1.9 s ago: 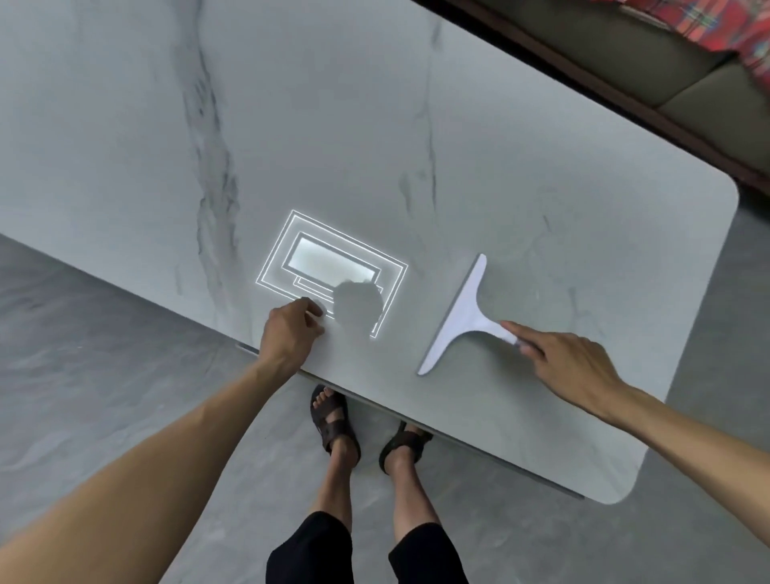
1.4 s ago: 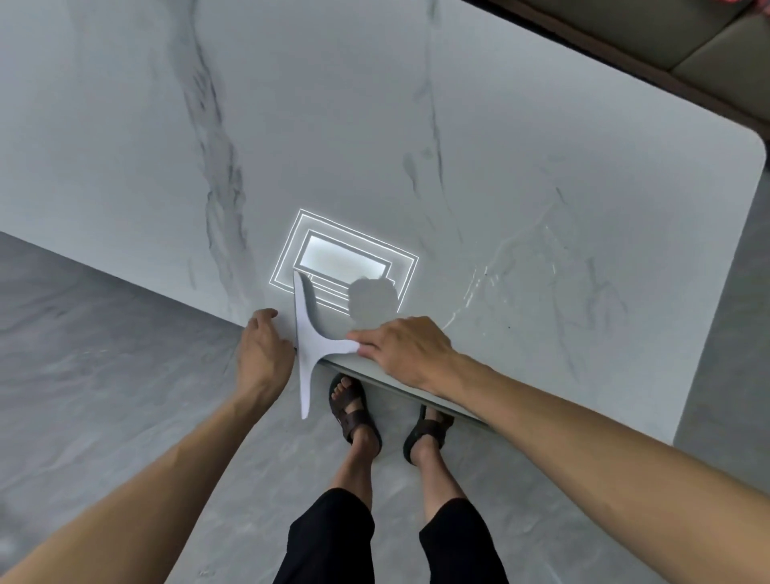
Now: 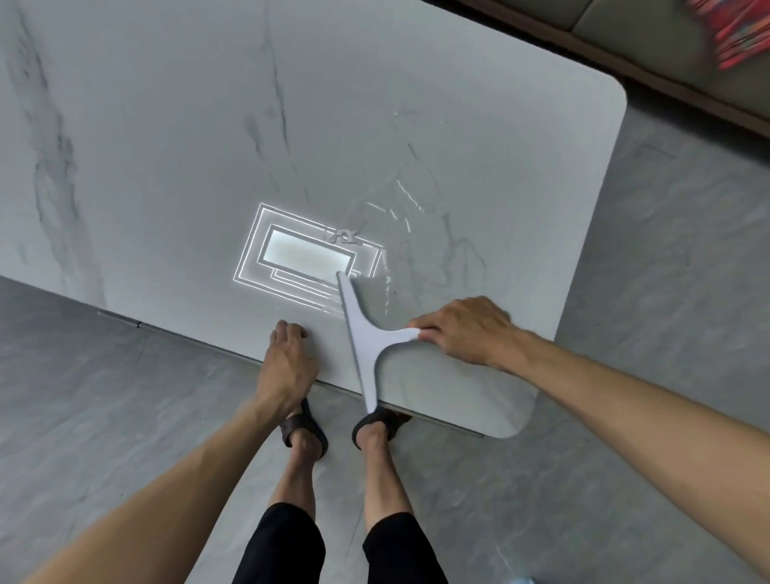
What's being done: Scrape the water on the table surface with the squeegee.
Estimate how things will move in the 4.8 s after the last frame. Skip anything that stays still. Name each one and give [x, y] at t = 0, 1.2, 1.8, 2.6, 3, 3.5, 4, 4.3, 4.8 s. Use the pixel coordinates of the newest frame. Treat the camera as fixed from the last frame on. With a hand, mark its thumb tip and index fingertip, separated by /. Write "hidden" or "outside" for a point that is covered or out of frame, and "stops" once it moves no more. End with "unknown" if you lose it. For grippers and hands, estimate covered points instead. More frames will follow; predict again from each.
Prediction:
white squeegee: [378, 338] [321, 256] [488, 192] [447, 28] [532, 156] outside [361, 102] [480, 181] [510, 18]
left hand: [303, 361]/[303, 336] [259, 334]/[255, 312] [331, 259]/[332, 257] [343, 196]/[343, 184] [352, 182]/[346, 178] [306, 172]/[305, 169] [285, 182]/[290, 172] [355, 211]/[356, 204] [338, 202]/[339, 187]
right hand: [426, 330]/[422, 330] [370, 248]/[357, 243] [536, 201]/[525, 206] [477, 62]/[469, 40] [568, 191]/[556, 163] outside [412, 132]/[393, 104] [527, 208]/[507, 179] [516, 31]/[505, 46]

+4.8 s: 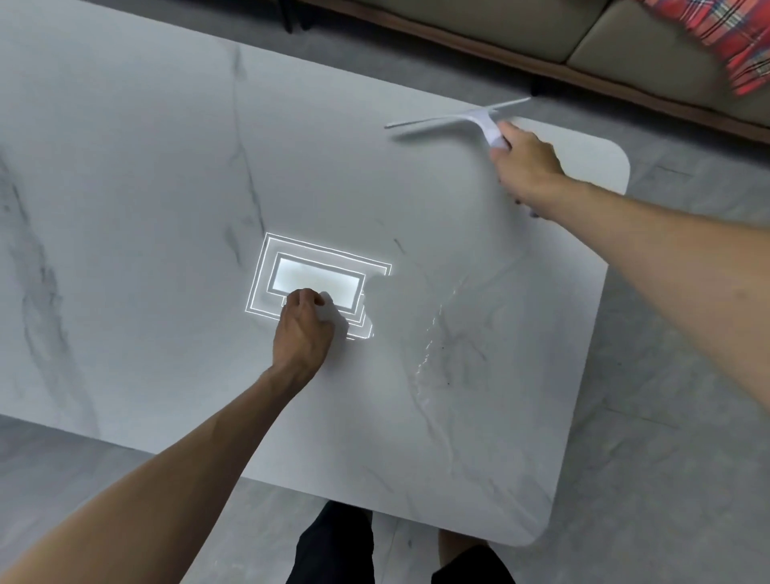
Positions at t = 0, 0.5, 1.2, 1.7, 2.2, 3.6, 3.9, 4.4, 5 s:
white squeegee: [484, 122] [537, 271] [604, 201] [633, 222] [580, 279] [561, 371] [463, 244] [458, 429] [349, 524]
left hand: [319, 323]/[319, 302] [394, 325]/[396, 301] [423, 321]/[422, 304] [422, 320]/[418, 304] [393, 356]/[395, 341] [401, 467]/[396, 453] [344, 467]/[347, 459] [330, 474]/[333, 467] [319, 514]/[310, 481]
right hand: [491, 138]/[483, 145] [570, 320]/[564, 283] [614, 243]/[610, 218] [643, 239]/[626, 239] [579, 333]/[592, 298] [589, 390]/[569, 352] [470, 262]/[466, 255] [514, 466]/[487, 429] [397, 518]/[374, 492]

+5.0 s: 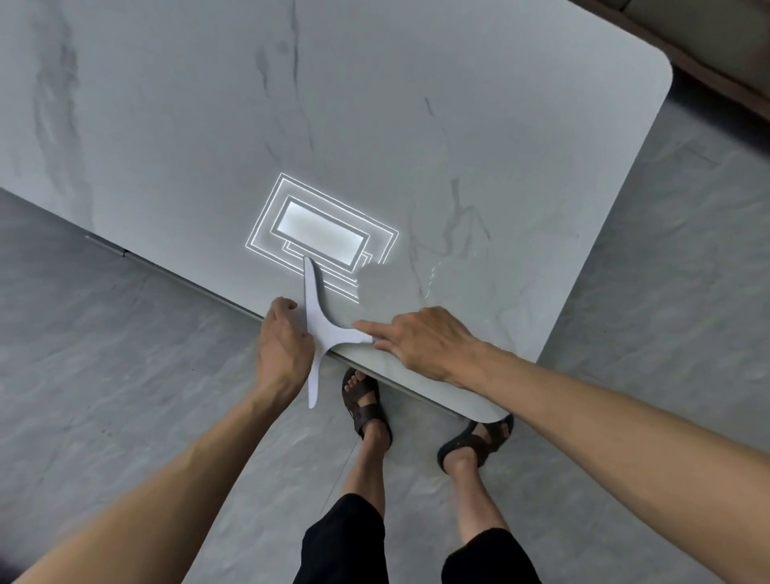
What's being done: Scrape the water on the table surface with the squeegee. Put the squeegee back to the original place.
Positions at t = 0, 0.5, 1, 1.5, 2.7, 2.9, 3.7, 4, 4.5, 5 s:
white squeegee: [328, 335] [491, 300] [459, 374] [540, 344] [629, 176] [628, 194] [607, 291] [541, 431] outside outside
left hand: [298, 336]/[295, 308] [410, 356]/[414, 329] [383, 359]/[376, 332] [414, 364]/[407, 337] [417, 330]/[417, 311] [405, 332]/[404, 315] [473, 378]/[470, 365] outside outside outside
right hand: [378, 337]/[358, 315] [542, 311]/[521, 289] [511, 372]/[481, 355] [582, 333]/[550, 320] [649, 202]/[630, 214] [632, 209]/[610, 213] [623, 318]/[611, 325] [565, 514]/[575, 523] outside outside

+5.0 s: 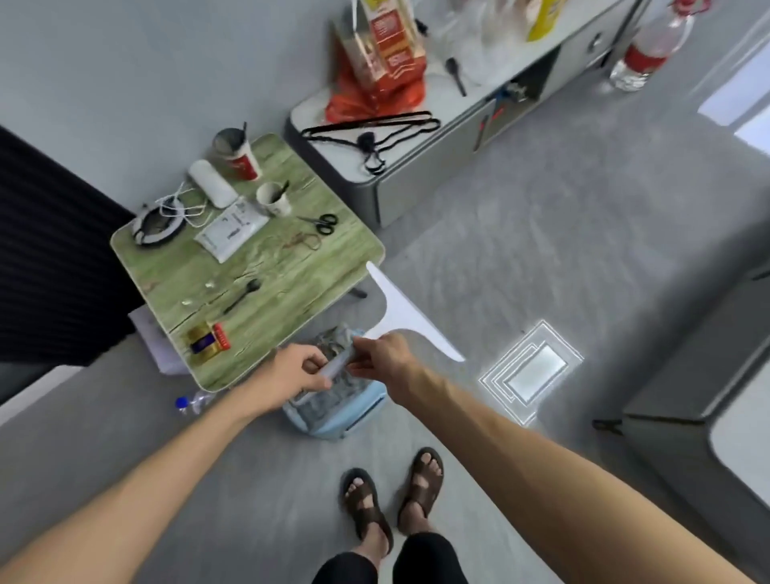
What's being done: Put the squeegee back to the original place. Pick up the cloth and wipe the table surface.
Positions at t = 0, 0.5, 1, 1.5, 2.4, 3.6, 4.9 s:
white squeegee: [387, 323] [290, 283] [284, 281] [281, 282] [281, 282] hidden hidden
frayed gray cloth: [330, 388] [330, 388] [330, 388] [338, 380] [499, 443] outside outside
left hand: [327, 388]/[324, 375] [252, 330]/[245, 324] [248, 316]/[249, 308] [297, 367]/[302, 361] [555, 494]/[549, 461] outside outside/[743, 378]
right hand: [354, 342]/[355, 353] [266, 301]/[262, 308] [272, 306]/[272, 311] [348, 369]/[358, 375] [580, 518]/[589, 510] outside outside

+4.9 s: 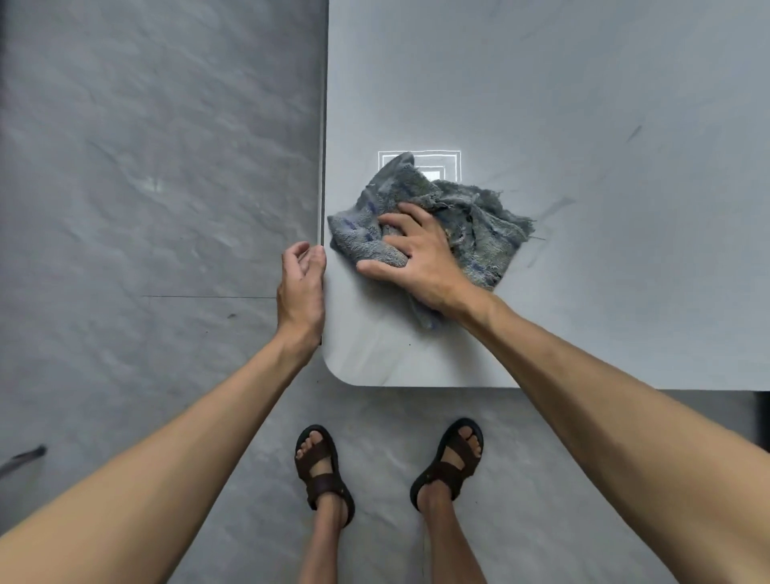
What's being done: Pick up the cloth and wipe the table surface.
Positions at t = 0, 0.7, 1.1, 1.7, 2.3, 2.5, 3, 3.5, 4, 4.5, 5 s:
frayed gray cloth: [433, 231] [419, 276] [424, 297] [658, 295] [584, 319] [449, 326] [583, 340] [725, 309] [575, 246] [409, 320] [741, 315]
left hand: [322, 247]/[313, 247] [348, 296]/[340, 274] [348, 292]/[345, 269] [452, 301]/[425, 276] [337, 279]/[324, 263] [328, 291]/[315, 273] [464, 318]/[445, 294] [510, 289]/[501, 283] [358, 290]/[342, 277] [348, 281]/[324, 268] [461, 322]/[453, 303]
right hand: [357, 265]/[367, 248] [370, 348]/[372, 289] [386, 337]/[380, 289] [633, 313]/[640, 275] [547, 310]/[584, 300] [410, 331]/[433, 296] [574, 364]/[549, 324] [670, 299]/[716, 292] [560, 250]/[571, 212] [392, 356]/[377, 311] [732, 315]/outside

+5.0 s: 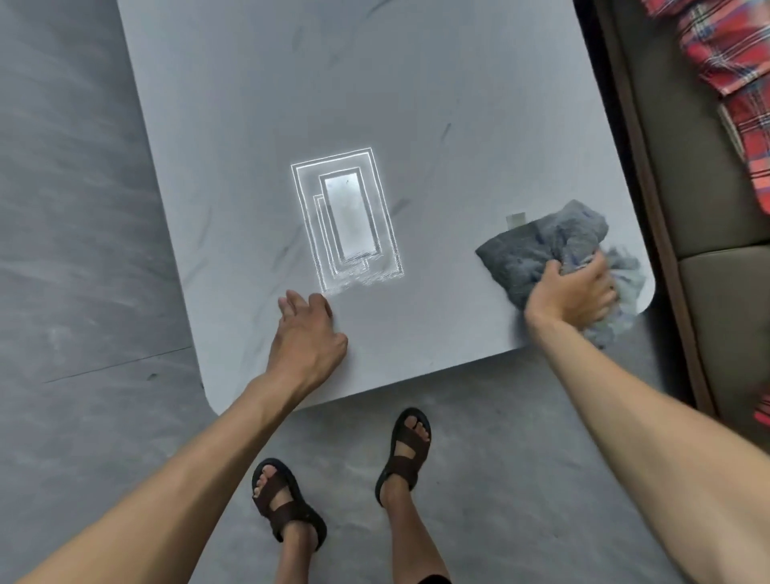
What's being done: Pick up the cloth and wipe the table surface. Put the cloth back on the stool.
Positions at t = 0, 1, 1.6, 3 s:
frayed gray cloth: [562, 267] [294, 351] [269, 392] outside
left hand: [326, 337]/[320, 320] [245, 370]/[249, 370] [199, 441]/[194, 447] outside
right hand: [555, 269]/[594, 261] [275, 372]/[287, 320] [332, 406]/[346, 412] outside

